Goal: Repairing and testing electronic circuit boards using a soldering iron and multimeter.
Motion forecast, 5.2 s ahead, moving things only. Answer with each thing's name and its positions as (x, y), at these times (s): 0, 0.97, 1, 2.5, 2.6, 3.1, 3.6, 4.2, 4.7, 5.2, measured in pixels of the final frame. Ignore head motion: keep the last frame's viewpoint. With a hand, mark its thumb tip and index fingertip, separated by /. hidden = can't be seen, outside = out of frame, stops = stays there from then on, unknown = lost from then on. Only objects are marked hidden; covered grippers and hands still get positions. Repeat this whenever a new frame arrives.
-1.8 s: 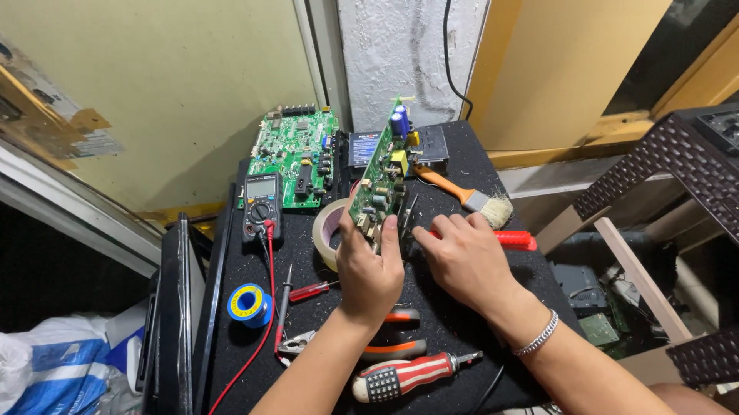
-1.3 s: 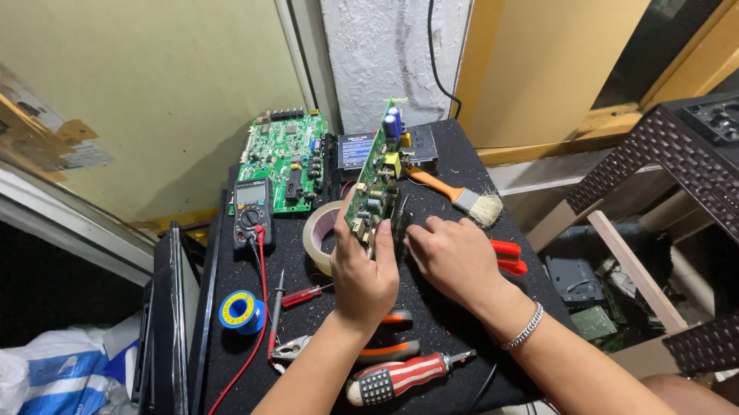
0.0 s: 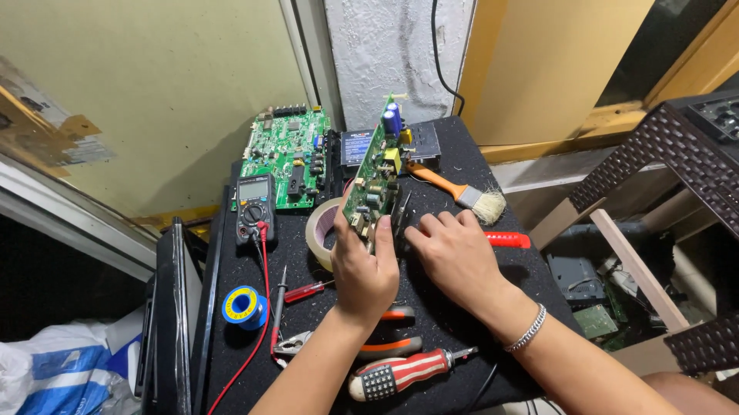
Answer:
green circuit board with blue capacitors and yellow transformer: (376, 179) (376, 178) (377, 177) (371, 180) (371, 181) (370, 182) (369, 181) (369, 180) (368, 179) (357, 184)
red utility knife: (494, 239) (494, 238) (492, 238) (493, 238) (490, 236) (492, 240) (492, 239) (491, 238) (494, 241) (512, 248)
left hand: (377, 223)/(349, 189) (376, 220)/(352, 189) (376, 220)/(352, 188) (375, 224)/(353, 197) (374, 222)/(349, 193) (374, 224)/(351, 197) (373, 224)/(352, 197) (374, 224)/(352, 197) (372, 223)/(352, 197) (358, 218)/(336, 199)

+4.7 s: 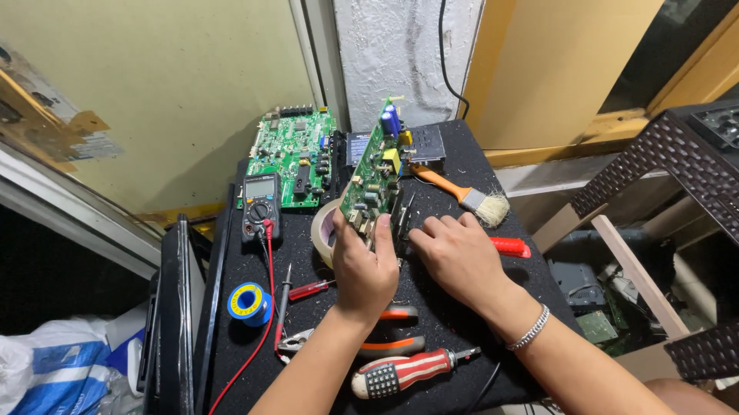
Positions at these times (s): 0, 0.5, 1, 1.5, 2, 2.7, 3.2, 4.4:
green circuit board with blue capacitors and yellow transformer: (375, 181) (364, 185) (345, 196) (336, 198) (334, 200) (330, 198) stops
red utility knife: (498, 244) (479, 261) (347, 265) (332, 260) (325, 264) (327, 263) (325, 267) (372, 324)
left hand: (379, 224)/(359, 198) (365, 219)/(344, 200) (315, 201)/(310, 195) (297, 196)/(300, 202) (286, 199)/(300, 217) (282, 198)/(297, 216) (276, 199)/(287, 202) (271, 201)/(277, 209)
right hand: (417, 244)/(425, 246) (423, 237)/(425, 233) (413, 251)/(410, 238) (415, 247)/(408, 234) (409, 252)/(405, 241) (408, 254)/(404, 244) (407, 258)/(407, 248) (400, 256)/(401, 251)

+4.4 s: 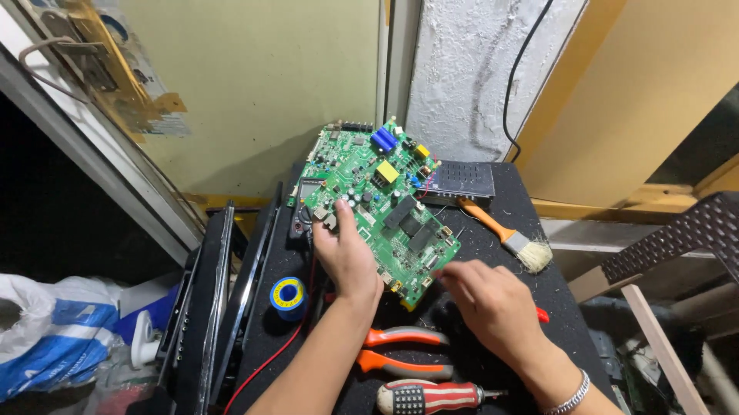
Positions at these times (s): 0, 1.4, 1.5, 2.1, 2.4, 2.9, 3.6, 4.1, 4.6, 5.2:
green circuit board with blue capacitors and yellow transformer: (382, 210) (383, 211) (383, 210) (373, 213) (374, 216) (376, 216) (390, 217) (379, 214) (367, 206) (373, 211)
red utility knife: (540, 315) (580, 313) (582, 310) (489, 282) (508, 301) (508, 301) (508, 301) (508, 301) (484, 278) (446, 275)
paintbrush with orange handle: (507, 235) (507, 235) (507, 235) (507, 235) (500, 231) (518, 216) (451, 287) (475, 220) (460, 231) (460, 231)
left hand: (336, 202)/(333, 211) (338, 200)/(316, 221) (336, 200)/(326, 214) (333, 198)/(318, 214) (336, 200)/(317, 218) (335, 195)/(325, 209) (349, 201)/(357, 200) (338, 207)/(329, 215) (320, 206)/(319, 213) (323, 208)/(326, 213)
right hand: (446, 278)/(447, 273) (458, 271)/(459, 265) (453, 277)/(454, 270) (475, 259)/(478, 251) (506, 243)/(511, 233) (515, 237)/(528, 223) (450, 287)/(454, 271) (498, 253)/(493, 228) (481, 262)/(483, 252) (456, 270)/(451, 256)

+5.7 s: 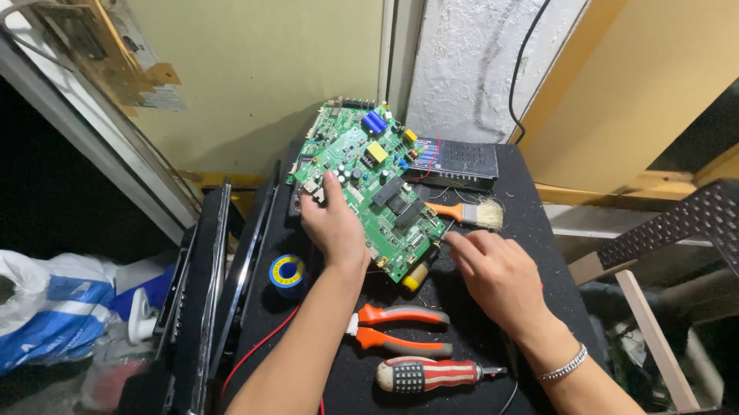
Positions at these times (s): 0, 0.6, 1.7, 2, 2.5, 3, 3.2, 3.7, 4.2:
red utility knife: (445, 239) (399, 245) (433, 242) (420, 244) (429, 244) (406, 247) (410, 246) (428, 246) (438, 247)
right hand: (458, 250)/(450, 240) (456, 251)/(448, 244) (446, 261)/(437, 240) (441, 263)/(433, 245) (442, 259)/(434, 241) (442, 258)/(434, 239) (444, 257)/(434, 239) (443, 261)/(435, 242) (441, 265)/(434, 244)

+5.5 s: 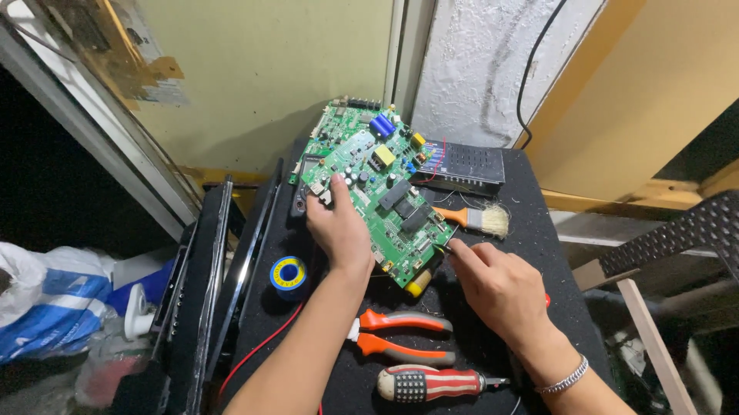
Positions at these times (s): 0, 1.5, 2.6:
red utility knife: (446, 250) (454, 245) (544, 303)
left hand: (333, 175)/(314, 190) (339, 177)/(338, 184) (341, 177)/(331, 186)

